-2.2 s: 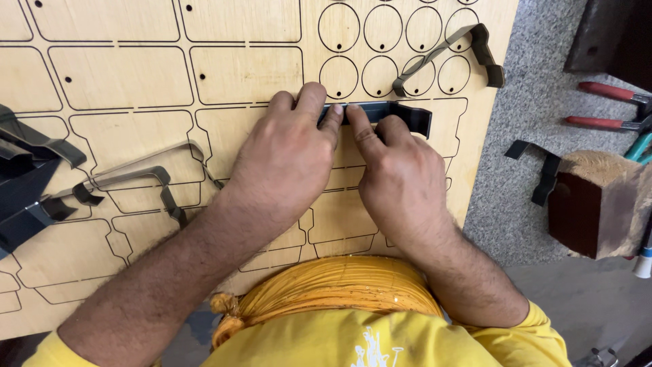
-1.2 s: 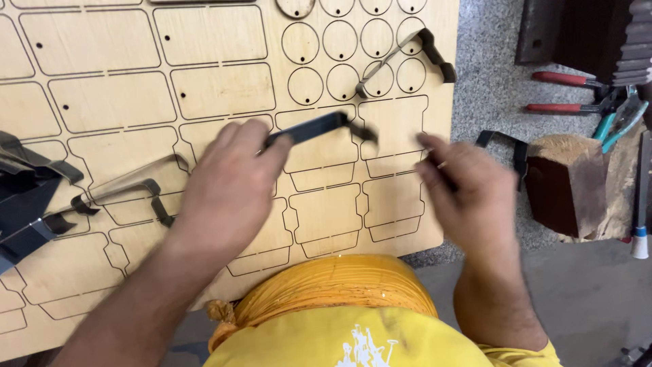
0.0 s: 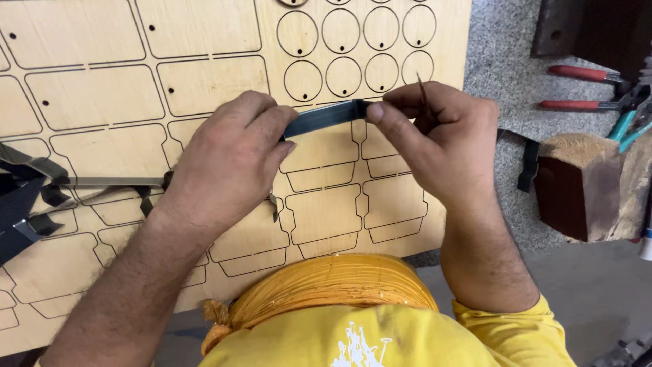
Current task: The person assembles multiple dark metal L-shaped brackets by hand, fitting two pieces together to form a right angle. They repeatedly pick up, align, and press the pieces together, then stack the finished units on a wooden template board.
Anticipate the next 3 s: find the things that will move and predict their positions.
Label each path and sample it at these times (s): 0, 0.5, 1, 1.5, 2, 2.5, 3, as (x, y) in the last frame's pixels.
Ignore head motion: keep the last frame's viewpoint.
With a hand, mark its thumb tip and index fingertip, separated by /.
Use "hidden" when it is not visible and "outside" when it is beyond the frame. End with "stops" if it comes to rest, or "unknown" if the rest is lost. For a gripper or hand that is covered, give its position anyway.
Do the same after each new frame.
thin brown scribing tool with string: (425, 102) (425, 102) (424, 103) (424, 105) (422, 103) (329, 135) (352, 139)
left hand: (293, 148)/(292, 115) (292, 142)/(290, 107) (283, 143)/(290, 113) (271, 153)/(292, 112) (274, 148)/(293, 110) (285, 144)/(292, 114) (290, 141)/(292, 120)
right hand: (378, 106)/(388, 100) (382, 108)/(385, 112) (381, 107)/(384, 111) (380, 108)/(383, 113) (386, 108)/(393, 99) (357, 163)/(328, 127) (352, 155)/(322, 112)

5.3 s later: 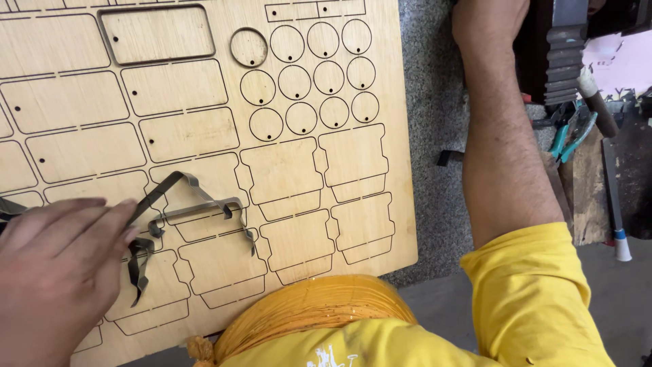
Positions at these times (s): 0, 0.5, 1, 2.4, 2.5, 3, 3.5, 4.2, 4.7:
bent dark steel strip: (161, 190) (179, 181) (179, 182) (171, 198) stops
thin brown scribing tool with string: hidden hidden hidden (384, 143) (384, 141) (385, 139) (385, 139) (382, 138) (301, 165)
left hand: (129, 226)/(130, 199) (178, 210)/(176, 181) (169, 202)/(167, 175) (263, 174)/(259, 159) (262, 174)/(261, 158) (252, 173)/(263, 155) (245, 185)/(248, 161) (247, 191)/(250, 166) (254, 182)/(252, 167)

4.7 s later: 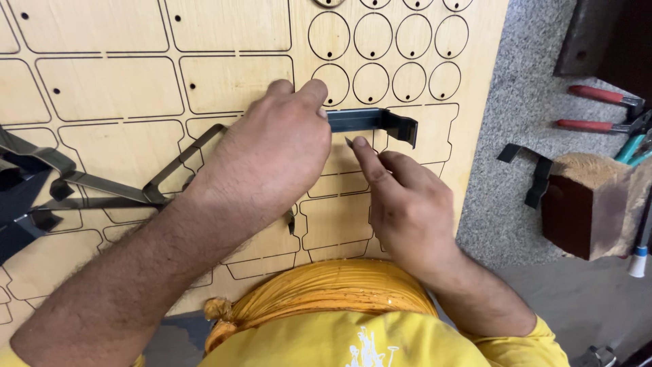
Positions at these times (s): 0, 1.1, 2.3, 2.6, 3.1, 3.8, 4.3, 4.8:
bent dark steel strip: (356, 119) (360, 122) (229, 149) (170, 151) stops
bent dark steel strip: hidden hidden hidden hidden (352, 119) (345, 129) stops
thin brown scribing tool with string: (351, 144) hidden hidden hidden (413, 160) (444, 130) (448, 128) (451, 127)
left hand: (289, 155)/(289, 136) (299, 152)/(299, 134) (173, 186)/(160, 152) (156, 183)/(128, 129) (310, 170)/(307, 105) (301, 158)/(310, 122) (306, 153)/(308, 129) (305, 147)/(305, 130)
right hand: (377, 177)/(355, 139) (369, 174)/(349, 118) outside outside (397, 151)/(404, 154) (407, 134)/(399, 135) (407, 127)/(401, 147) (406, 132)/(405, 147)

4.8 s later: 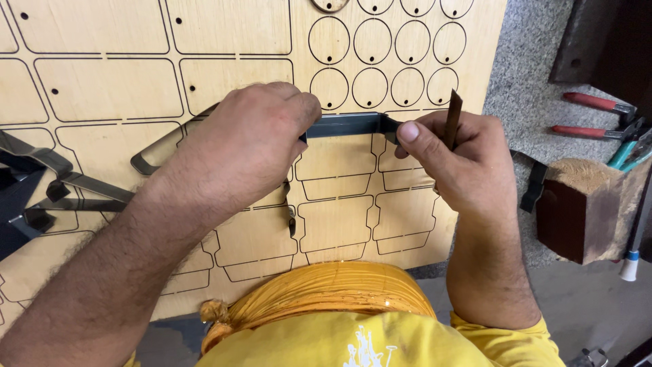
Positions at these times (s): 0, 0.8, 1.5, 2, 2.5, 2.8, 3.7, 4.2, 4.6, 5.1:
bent dark steel strip: (344, 125) (343, 122) (352, 124) (354, 124) (356, 125) (356, 123) (358, 117) (321, 100) (244, 140) (190, 127)
thin brown scribing tool with string: (451, 124) (450, 121) (449, 124) (445, 123) (390, 147) (366, 158) hidden hidden hidden hidden
left hand: (305, 144)/(304, 126) (301, 157)/(313, 90) (290, 150)/(290, 143) (291, 158)/(288, 148) (296, 161)/(297, 142) (302, 163)/(306, 144) (301, 154)/(302, 139) (295, 154)/(277, 134) (216, 184)/(203, 159) (228, 165)/(207, 106)
right hand: (406, 130)/(405, 145) (403, 130)/(402, 137) (399, 132)/(402, 141) (424, 135)/(422, 115) (368, 179)/(345, 132) (362, 180)/(343, 128) (378, 192)/(344, 141) (517, 109)/(537, 86) outside (467, 128)/(465, 123)

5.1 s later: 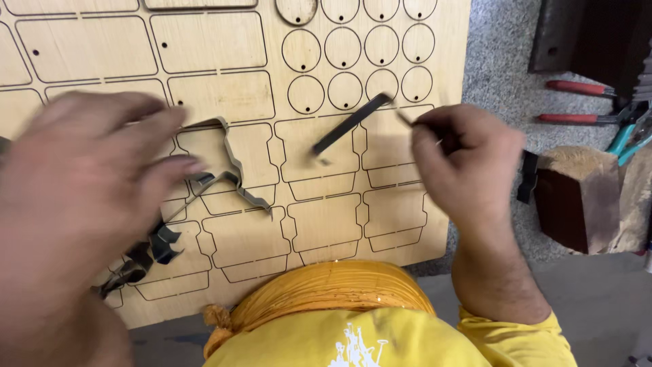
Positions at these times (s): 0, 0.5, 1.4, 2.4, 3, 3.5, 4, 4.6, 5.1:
bent dark steel strip: (351, 122) (325, 144) (322, 132) (323, 132) (327, 133) (327, 129) (329, 128) (327, 125) (169, 115)
thin brown scribing tool with string: hidden hidden (409, 115) (418, 120) (358, 166) (346, 155) (371, 177) (402, 203) (480, 214)
left hand: (205, 171)/(184, 121) (260, 176)/(285, 128) (260, 165)/(272, 146) (253, 171)/(259, 157) (258, 188)/(265, 157) (265, 171)/(266, 157) (269, 170)/(274, 147) (281, 156)/(280, 143) (149, 160)/(136, 142)
right hand: (429, 125)/(427, 121) (367, 124)/(382, 138) (363, 121)/(380, 134) (378, 116)/(389, 114) (354, 176)/(324, 137) (347, 174)/(318, 128) (347, 181)/(323, 130) (395, 211)/(395, 183) (464, 210)/(479, 194)

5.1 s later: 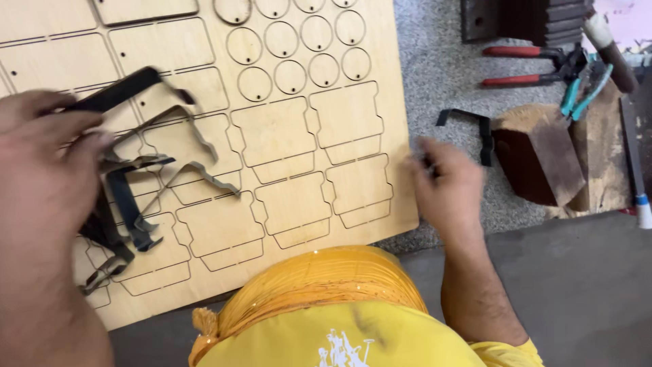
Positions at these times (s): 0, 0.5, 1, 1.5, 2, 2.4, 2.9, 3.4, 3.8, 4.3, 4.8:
bent dark steel strip: (117, 92) (103, 110) (92, 145) (92, 145) hidden hidden hidden hidden hidden hidden hidden
short bent dark steel strip: (479, 121) (453, 131) (353, 167) (351, 196) (351, 185) (354, 184) (349, 183) (350, 180) (352, 179) (348, 181) (347, 180)
thin brown scribing tool with string: (426, 160) (410, 184) (394, 207) (416, 186) (417, 178) (419, 172) (419, 167) (421, 163) (434, 179) (374, 194) (369, 194)
left hand: (106, 137)/(94, 122) (138, 166)/(115, 143) (358, 213)/(351, 199) (332, 192)/(321, 200) (346, 214)/(343, 187) (338, 212)/(341, 196) (337, 210)/(335, 198) (335, 206)/(334, 194) stops
right hand: (411, 160)/(421, 141) (467, 156)/(477, 153) (378, 220)/(373, 218) (389, 192)/(389, 184) (386, 183)/(384, 180) (387, 178)/(385, 174) (385, 177)/(383, 174) (387, 175)/(385, 171) (420, 179)/(413, 170) (381, 194)/(386, 188) (378, 192)/(392, 191)

